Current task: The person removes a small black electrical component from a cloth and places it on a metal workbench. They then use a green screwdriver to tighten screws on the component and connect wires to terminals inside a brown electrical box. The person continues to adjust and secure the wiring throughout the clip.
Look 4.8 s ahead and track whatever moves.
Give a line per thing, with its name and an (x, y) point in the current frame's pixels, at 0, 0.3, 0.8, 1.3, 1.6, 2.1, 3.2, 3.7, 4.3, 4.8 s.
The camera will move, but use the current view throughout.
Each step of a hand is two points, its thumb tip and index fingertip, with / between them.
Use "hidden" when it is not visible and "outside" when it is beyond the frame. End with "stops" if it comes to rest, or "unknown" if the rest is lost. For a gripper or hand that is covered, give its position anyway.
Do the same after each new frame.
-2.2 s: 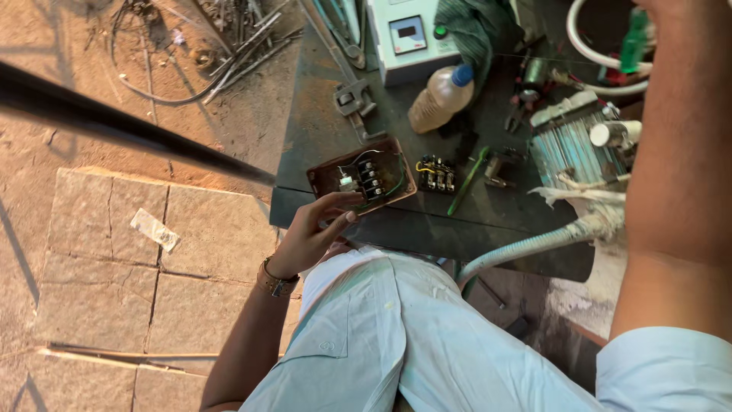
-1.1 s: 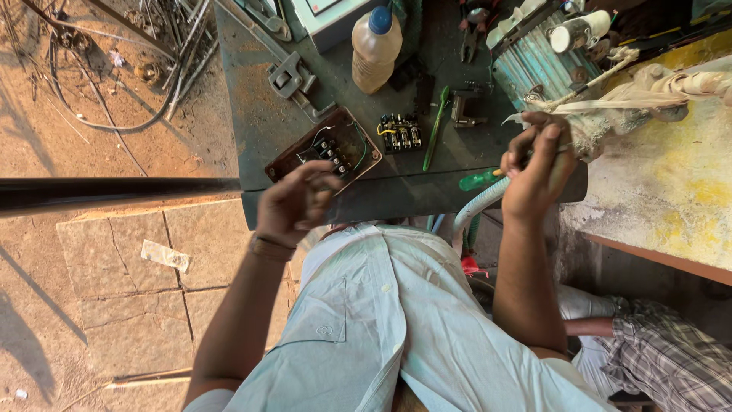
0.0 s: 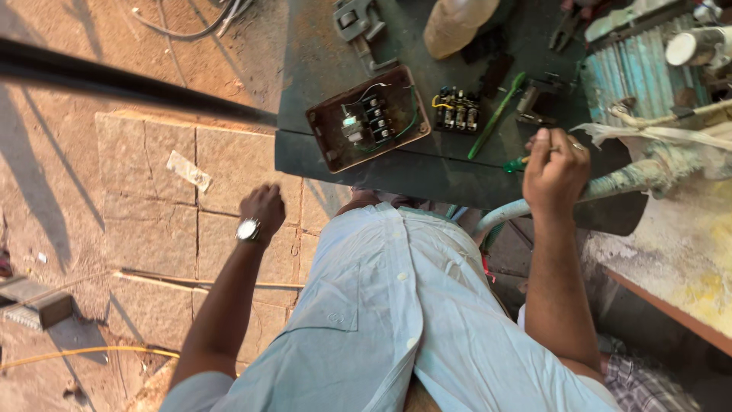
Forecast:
green-handled screwdriver: (526, 161) (540, 167) (540, 170) (536, 169) (530, 174) (521, 175) (525, 177) (527, 178) (531, 165) (423, 130)
black contactor with yellow wire: (456, 111) (456, 111) (456, 111) (456, 111) (456, 111) (456, 111) (479, 122) (495, 146) (448, 135) (368, 116)
left hand: (281, 194)/(281, 182) (320, 164)/(325, 131) (336, 155)/(328, 139) (331, 155)/(325, 131) (330, 152)/(320, 135) (338, 144)/(345, 136) (474, 115)/(460, 59) (494, 138)/(476, 111) (414, 118)/(423, 102) (345, 138)/(369, 107)
right hand: (545, 131)/(536, 147) (566, 157)/(564, 164) (568, 159)/(565, 172) (565, 156)/(560, 174) (556, 161)/(552, 183) (544, 163)/(546, 187) (536, 164)/(537, 192) (538, 165)/(539, 193) (547, 137)/(546, 166) (444, 94)/(459, 118)

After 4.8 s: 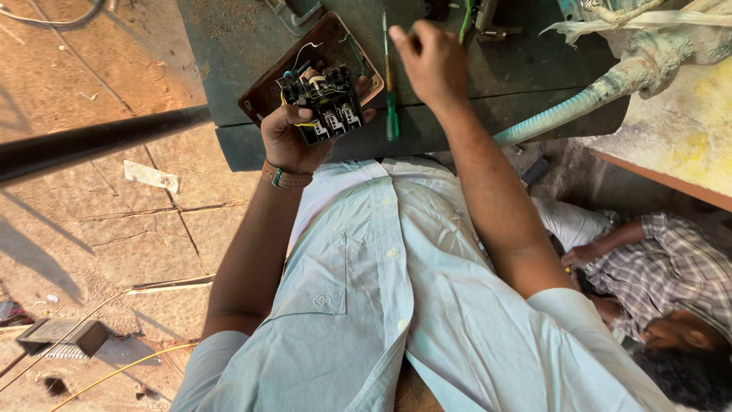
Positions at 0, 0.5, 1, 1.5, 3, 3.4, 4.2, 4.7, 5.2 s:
black contactor with yellow wire: (324, 103) (285, 106) (290, 109) (298, 116) (297, 123) (297, 116) (303, 95) (310, 83) (309, 78)
black plastic contact housing: outside outside outside outside outside outside (322, 124) (332, 118) (338, 110)
metal core and coil assembly: (494, 18) (486, 12) (515, 12) (507, 14) stops
left hand: (304, 120)/(318, 74) (273, 119)/(286, 79) (276, 120)/(285, 78) (282, 120)/(295, 81) (280, 122)/(292, 90) (244, 90)/(310, 72) (263, 74)/(312, 46) (273, 71)/(310, 36) (277, 63)/(315, 29)
right hand: (396, 28)/(419, 50) (482, 14)/(492, 17) (500, 13)/(518, 10) outside unknown

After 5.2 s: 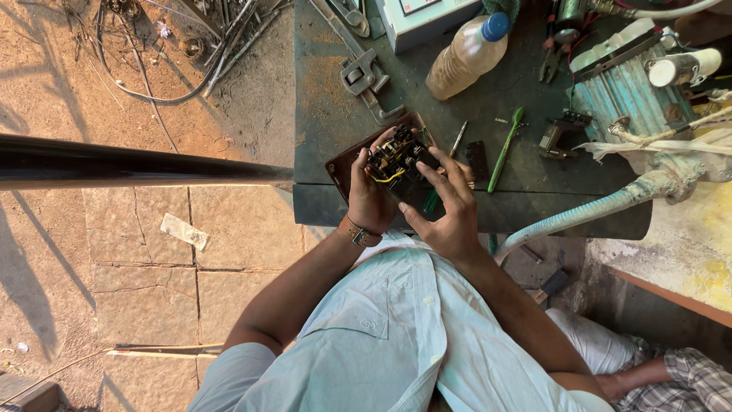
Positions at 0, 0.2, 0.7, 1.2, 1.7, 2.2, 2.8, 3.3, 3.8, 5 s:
black contactor with yellow wire: (396, 159) (399, 156) (408, 153) (422, 153) (426, 152) (413, 142) (417, 146) (427, 159) (392, 150) (408, 168)
black plastic contact housing: (408, 188) (411, 184) (417, 179) (433, 171) (435, 172) (426, 160) (425, 162) (420, 177) (396, 161) (411, 175)
left hand: (363, 148)/(396, 128) (363, 144)/(397, 127) (375, 146)/(405, 127) (436, 186)/(432, 155) (414, 180)/(422, 156) (405, 171)/(415, 142) (411, 175)/(419, 141) (427, 196)/(420, 149) (382, 180)/(380, 138) (394, 190)/(389, 146)
right hand: (405, 207)/(419, 164) (410, 204)/(424, 163) (407, 196)/(430, 155) (416, 190)/(458, 141) (442, 170)/(453, 136) (453, 177)/(436, 156) (461, 170)/(466, 143) (452, 177)/(447, 158) (464, 174)/(464, 166) (489, 114)/(495, 112)

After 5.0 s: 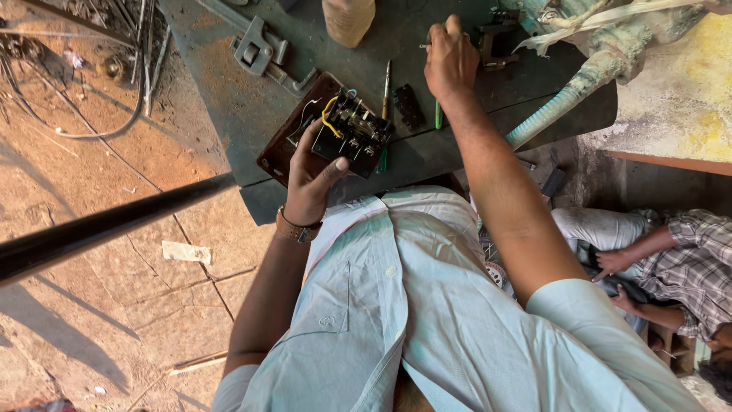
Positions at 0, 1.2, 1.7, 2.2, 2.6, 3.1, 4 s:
black contactor with yellow wire: (352, 133) (344, 147) (345, 152) (347, 148) (337, 151) (337, 153) (350, 147)
flat black notched cover plate: (408, 106) (408, 106) (408, 106) (408, 106) (414, 108) (418, 106) (359, 143)
black plastic contact housing: (344, 148) (330, 161) (332, 164) (332, 161) (323, 165) (324, 166) (340, 160)
small metal spring: (424, 47) (354, 150) (348, 159) hidden hidden hidden hidden
left hand: (345, 160)/(326, 115) (323, 166)/(331, 122) (330, 164)/(338, 125) (323, 164)/(327, 126) (320, 168)/(324, 133) (321, 169)/(325, 136) (341, 163)/(335, 126)
right hand: (426, 39)/(431, 36) (381, 147)/(374, 146) (388, 157)/(366, 155) (410, 122)/(389, 114) (431, 124)/(405, 77) (427, 125)/(405, 81) (385, 148)/(386, 147)

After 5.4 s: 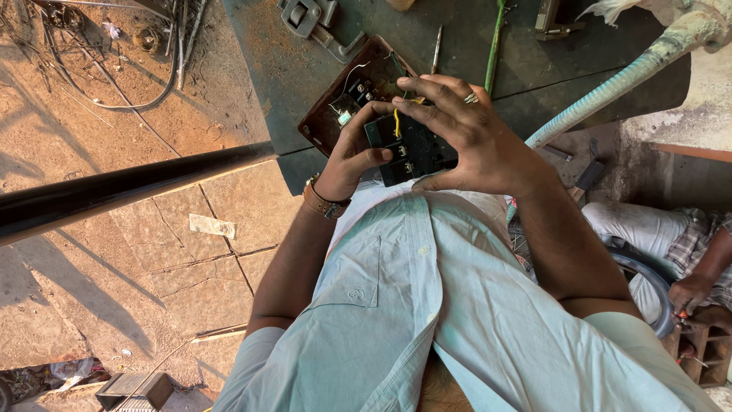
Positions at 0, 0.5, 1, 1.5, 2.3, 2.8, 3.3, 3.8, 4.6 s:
black contactor with yellow wire: (409, 144) (416, 139) (414, 129) (381, 107) (403, 101) (402, 112) (368, 112) (381, 110) (380, 111)
flat black notched cover plate: (432, 140) (439, 134) (435, 123) (396, 94) (422, 91) (421, 108) (386, 106) (398, 104) (395, 103)
black plastic contact housing: (391, 150) (397, 144) (401, 135) (369, 119) (388, 110) (383, 116) (350, 120) (364, 118) (366, 120)
left hand: (388, 157)/(398, 112) (378, 148)/(393, 104) (392, 136)/(400, 97) (368, 111)/(362, 74) (387, 107)/(391, 73) (391, 112)/(398, 80) (355, 119)/(357, 87) (364, 125)/(364, 84) (359, 135)/(362, 85)
right hand: (415, 199)/(396, 106) (422, 183)/(411, 99) (429, 171)/(411, 90) (395, 152)/(356, 69) (418, 156)/(414, 52) (420, 156)/(425, 68) (490, 39)/(506, 24) (480, 33)/(494, 22) (505, 3)/(510, 2)

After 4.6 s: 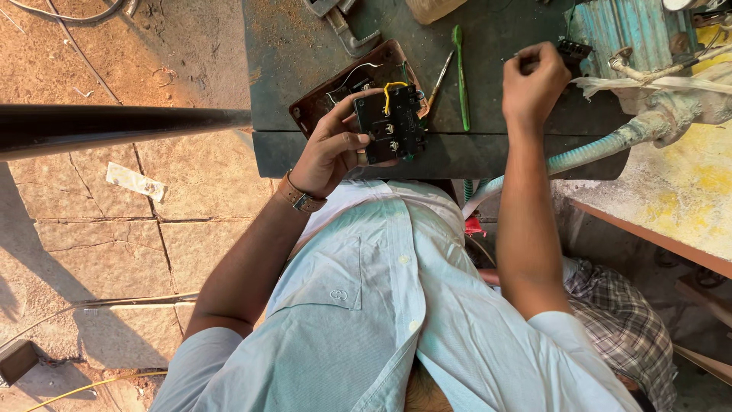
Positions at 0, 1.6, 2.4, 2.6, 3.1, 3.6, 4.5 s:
black contactor with yellow wire: (390, 124) (395, 114) (395, 121) (394, 120) (397, 111) stops
flat black notched cover plate: (407, 120) (415, 102) (412, 118) (412, 116) (415, 107) stops
black plastic contact housing: (374, 128) (381, 119) (379, 126) (379, 125) (382, 116) stops
left hand: (365, 142)/(378, 92) (386, 139)/(388, 84) (380, 141)/(380, 91) (379, 141)/(377, 90) (382, 131)/(383, 81) stops
right hand: (513, 54)/(518, 55) (407, 144)/(396, 129) unknown

